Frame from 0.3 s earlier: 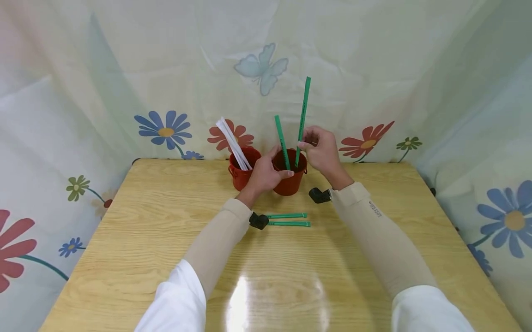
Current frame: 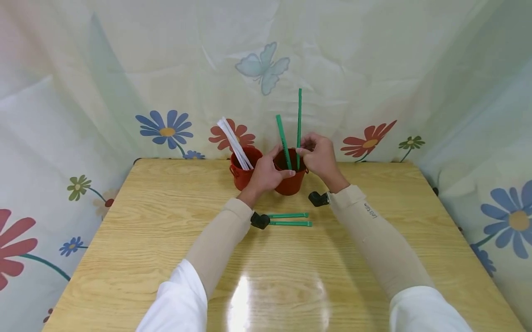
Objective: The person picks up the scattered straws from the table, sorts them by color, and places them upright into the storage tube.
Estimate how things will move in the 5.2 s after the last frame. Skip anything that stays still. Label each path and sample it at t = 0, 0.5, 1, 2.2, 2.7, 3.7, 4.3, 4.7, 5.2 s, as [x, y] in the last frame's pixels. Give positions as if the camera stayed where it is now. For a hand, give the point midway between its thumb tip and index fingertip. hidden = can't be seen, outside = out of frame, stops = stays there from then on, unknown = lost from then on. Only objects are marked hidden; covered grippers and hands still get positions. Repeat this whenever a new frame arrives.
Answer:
green wrapped straw: [299, 132] [288, 147] stops
green wrapped straw: [282, 223] [282, 223] [277, 223] [277, 233] [291, 227] [306, 189] [307, 156] [305, 137] [299, 125]
right hand: [309, 148] [310, 160] [291, 217] [312, 234] [329, 230] [321, 202] [319, 172] [315, 152] [308, 140]

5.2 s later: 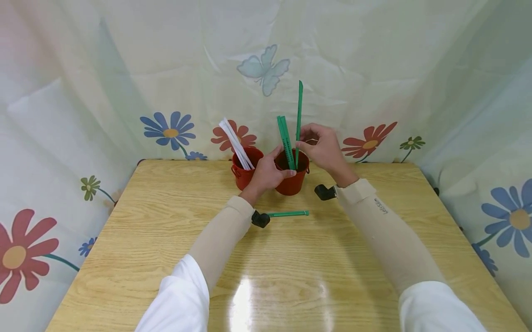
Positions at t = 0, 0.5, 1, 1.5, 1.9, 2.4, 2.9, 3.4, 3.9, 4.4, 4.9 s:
green wrapped straw: [299, 125] [281, 146] [285, 147] hidden hidden hidden hidden hidden hidden hidden hidden
green wrapped straw: [281, 214] [281, 214] [281, 214] [274, 225] [276, 233] [296, 226] [309, 200] [309, 166] [307, 140] [304, 122] [300, 126]
right hand: [308, 140] [303, 151] [301, 198] [301, 225] [316, 234] [341, 226] [338, 215] [324, 191] [317, 168] [313, 150] [311, 149]

